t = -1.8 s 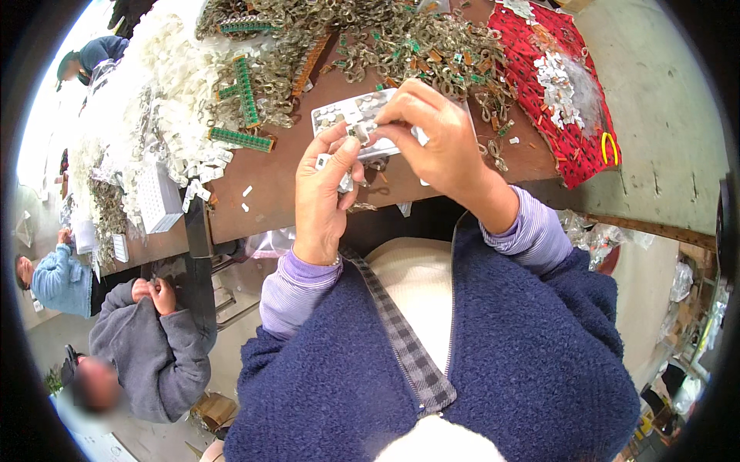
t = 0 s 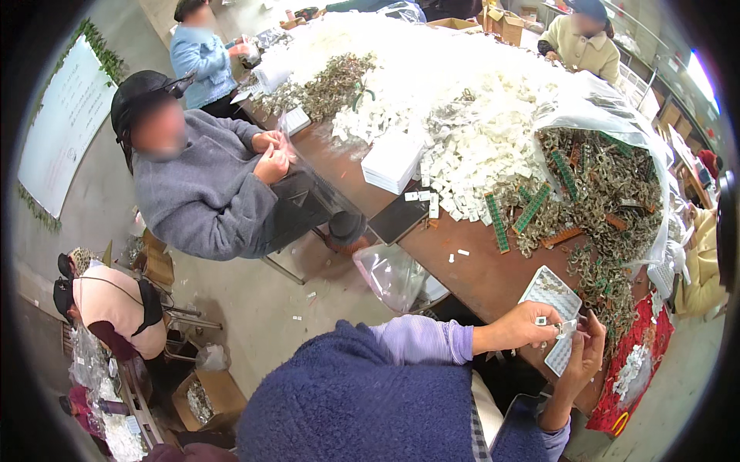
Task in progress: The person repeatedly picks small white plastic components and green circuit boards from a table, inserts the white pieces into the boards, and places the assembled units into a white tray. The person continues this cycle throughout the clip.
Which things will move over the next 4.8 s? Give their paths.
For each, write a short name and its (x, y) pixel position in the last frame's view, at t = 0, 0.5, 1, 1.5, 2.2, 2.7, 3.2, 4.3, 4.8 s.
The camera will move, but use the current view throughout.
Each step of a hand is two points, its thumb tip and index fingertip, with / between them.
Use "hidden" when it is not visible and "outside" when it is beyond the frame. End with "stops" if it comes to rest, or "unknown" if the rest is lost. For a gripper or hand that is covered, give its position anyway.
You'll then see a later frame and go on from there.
bunch of white battery cases with wires: (546, 326) (550, 340) (561, 355) (579, 364) (558, 357) (558, 325) (575, 341) (558, 332) (468, 230)
coiled LED wire with small circuit board: hidden hidden hidden hidden hidden (600, 362) (599, 362) hidden (553, 339)
left hand: (557, 332)/(558, 331) (563, 345)/(566, 341) (576, 358)/(572, 359) (589, 364)/(592, 360) (575, 362)/(572, 362) (569, 297)/(571, 327) (582, 359)/(590, 346) (572, 347)/(567, 346) (482, 236)/(478, 227)
right hand: (567, 335)/(574, 326) (576, 346)/(580, 346) (566, 369)/(579, 373) (612, 389)/(618, 386) (576, 368)/(583, 369) (605, 362)/(607, 360) (599, 370)/(605, 368) (576, 358)/(577, 356) (554, 342)/(558, 338)

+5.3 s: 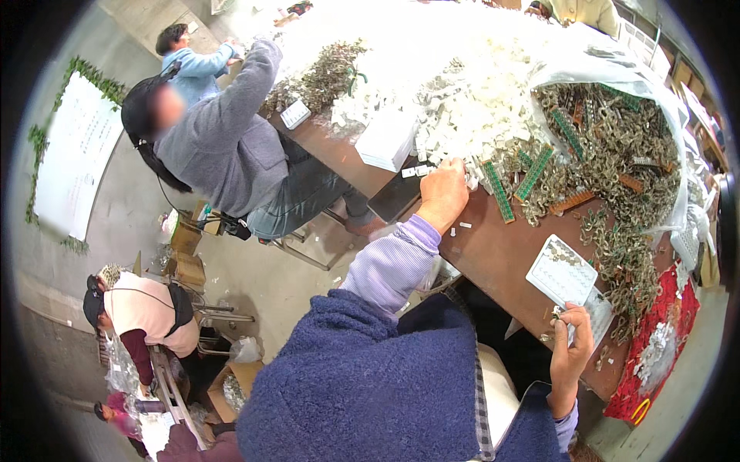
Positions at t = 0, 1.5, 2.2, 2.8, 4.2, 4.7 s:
bunch of white battery cases with wires: (469, 179) (526, 277) (536, 295) (504, 283) (497, 251) (519, 278)
white plastic battery case: hidden (560, 274) (558, 297) (531, 284) (529, 247) (541, 279)
coiled LED wire with small circuit board: (554, 319) (556, 295) (561, 313) (530, 292) (511, 286) (529, 304)
left hand: (460, 181)/(457, 173) (551, 289)/(553, 274) (556, 306)/(556, 301) (528, 284)/(529, 280) (521, 257)/(526, 256) (542, 292)/(543, 277)
right hand: (558, 323)/(560, 323) (562, 299)/(560, 302) (567, 324)/(571, 322) (537, 297)/(545, 289) (553, 264)/(559, 258) (548, 282)/(554, 277)

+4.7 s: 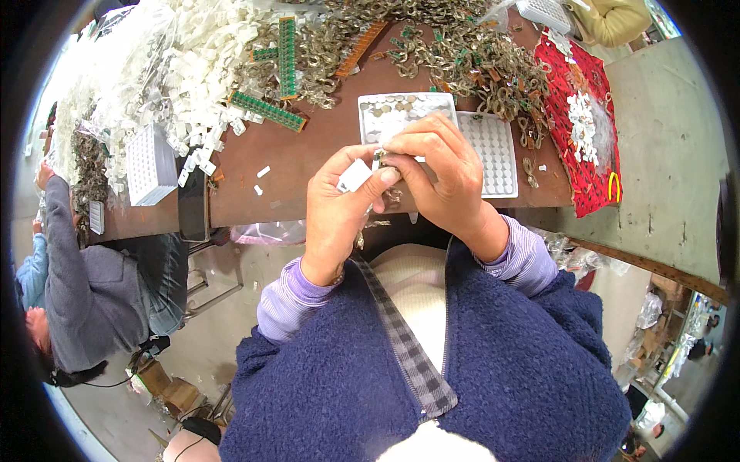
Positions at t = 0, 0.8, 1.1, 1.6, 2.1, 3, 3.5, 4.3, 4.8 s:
bunch of white battery cases with wires: (355, 178) (381, 178) (427, 178) (496, 135) (500, 145) (493, 214) (486, 159) (467, 166) (485, 139)
white plastic battery case: (380, 158) (430, 168) (471, 175) (523, 148) (529, 156) (527, 203) (528, 168) (504, 167) (513, 151)
coiled LED wire with small circuit board: (392, 194) (430, 190) (459, 196) (501, 206) (531, 175) (510, 196) (507, 168) (486, 212) (497, 207)
left hand: (394, 171)/(385, 151) (421, 176)/(421, 163) (463, 169)/(465, 169) (525, 144)/(523, 145) (529, 155)/(527, 149) (512, 191)/(517, 171) (520, 172)/(516, 154) (505, 168)/(502, 158) (514, 143)/(510, 141)
right hand: (392, 154)/(393, 146) (443, 163)/(455, 151) (472, 196)/(493, 191) (576, 178)/(583, 171) (553, 175)/(563, 169) (536, 171)/(541, 169) (539, 180)/(553, 176) (588, 176)/(592, 177) (570, 162)/(573, 164)

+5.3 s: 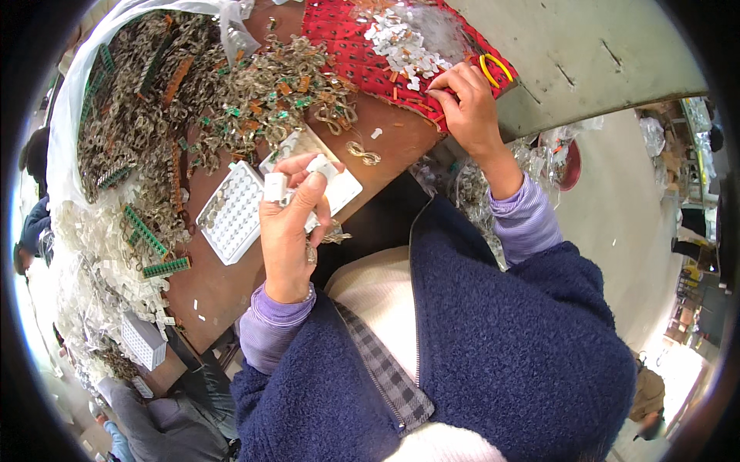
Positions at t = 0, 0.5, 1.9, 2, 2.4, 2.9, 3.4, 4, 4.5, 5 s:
bunch of white battery cases with wires: (276, 188) (247, 229) (199, 277) (209, 258) (219, 248) (220, 269) (195, 280) (60, 316) (64, 295) hidden
white plastic battery case: (321, 169) (283, 201) hidden hidden hidden hidden hidden hidden hidden hidden
coiled LED wire with small circuit board: (333, 234) (303, 262) hidden hidden hidden hidden hidden hidden hidden hidden
coiled LED wire with small circuit board: hidden hidden (200, 151) (203, 145) (268, 181) (254, 248) (288, 194) (270, 228) (275, 232) (288, 223)
left hand: (317, 173)/(319, 154) (278, 210)/(283, 191) (187, 258)/(211, 250) (212, 231)/(222, 213) (243, 221)/(233, 206) (248, 253)/(235, 242) (208, 262)/(207, 271) (66, 303)/(59, 308) (67, 294)/(63, 296) (110, 268)/(101, 261)
right hand: (431, 89)/(429, 83) (298, 196)/(298, 186) (210, 144)/(220, 135) (209, 152)/(219, 145) (271, 194)/(267, 171) (264, 242)/(252, 240) (294, 189)/(284, 189) (282, 223)/(273, 223) (287, 226)/(277, 226) (300, 216)/(294, 218)

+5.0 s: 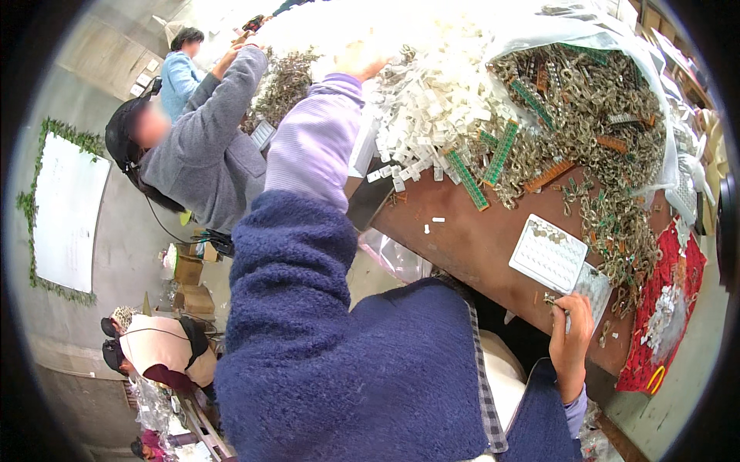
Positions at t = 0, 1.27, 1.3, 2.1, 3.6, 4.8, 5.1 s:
white plastic battery case: hidden (543, 274) (546, 273) (540, 288) (534, 230) (536, 270) (524, 239)
coiled LED wire with small circuit board: (550, 300) (544, 297) (544, 297) (519, 319) (521, 266) (535, 291) (521, 278)
left hand: (403, 89)/(400, 74) (532, 286)/(538, 271) (536, 288)/(541, 273) (528, 308)/(529, 290) (523, 235)/(534, 232) (529, 278)/(539, 259) (512, 248)/(522, 248)
right hand: (557, 308)/(559, 306) (553, 291)/(554, 289) (556, 290)/(558, 288) (539, 319)/(542, 314) (564, 245)/(566, 240) (541, 278)/(545, 268) (556, 245)/(556, 234)

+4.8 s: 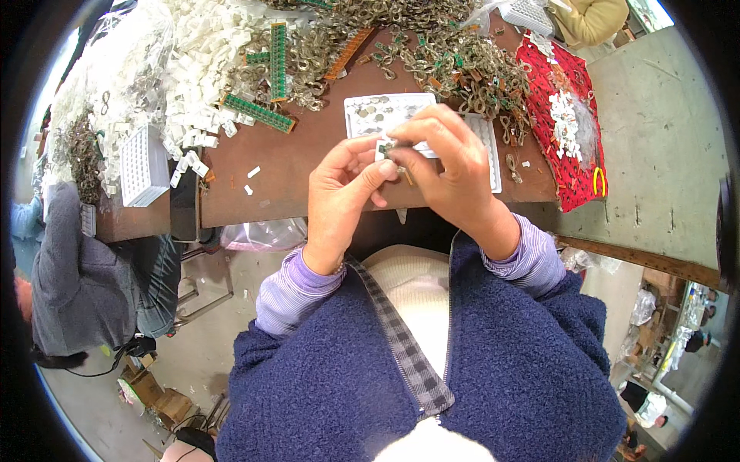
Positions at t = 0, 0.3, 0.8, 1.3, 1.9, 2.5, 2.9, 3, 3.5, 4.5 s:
white plastic battery case: (385, 150) (352, 128) (390, 152) (439, 149) (468, 172) (483, 150) (510, 191) (518, 204) (490, 191) (477, 149)
coiled LED wire with small circuit board: (401, 173) (376, 170) (406, 175) (428, 187) (453, 210) (482, 176) (495, 192) (495, 196) (498, 217) (488, 181)
left hand: (385, 163)/(384, 137) (344, 146)/(357, 139) (395, 165)/(392, 146) (421, 163)/(430, 156) (462, 172)/(460, 168) (481, 144)/(482, 144) (508, 201)/(513, 178) (516, 214)/(520, 188) (483, 185)/(493, 179) (471, 137)/(486, 145)
right hand: (396, 154)/(392, 140) (395, 112)/(388, 101) (406, 153)/(409, 141) (452, 157)/(458, 137) (467, 190)/(487, 185) (511, 196)/(523, 173) (530, 203)/(535, 196) (523, 206)/(530, 197) (507, 200)/(515, 200) (507, 154)/(520, 154)

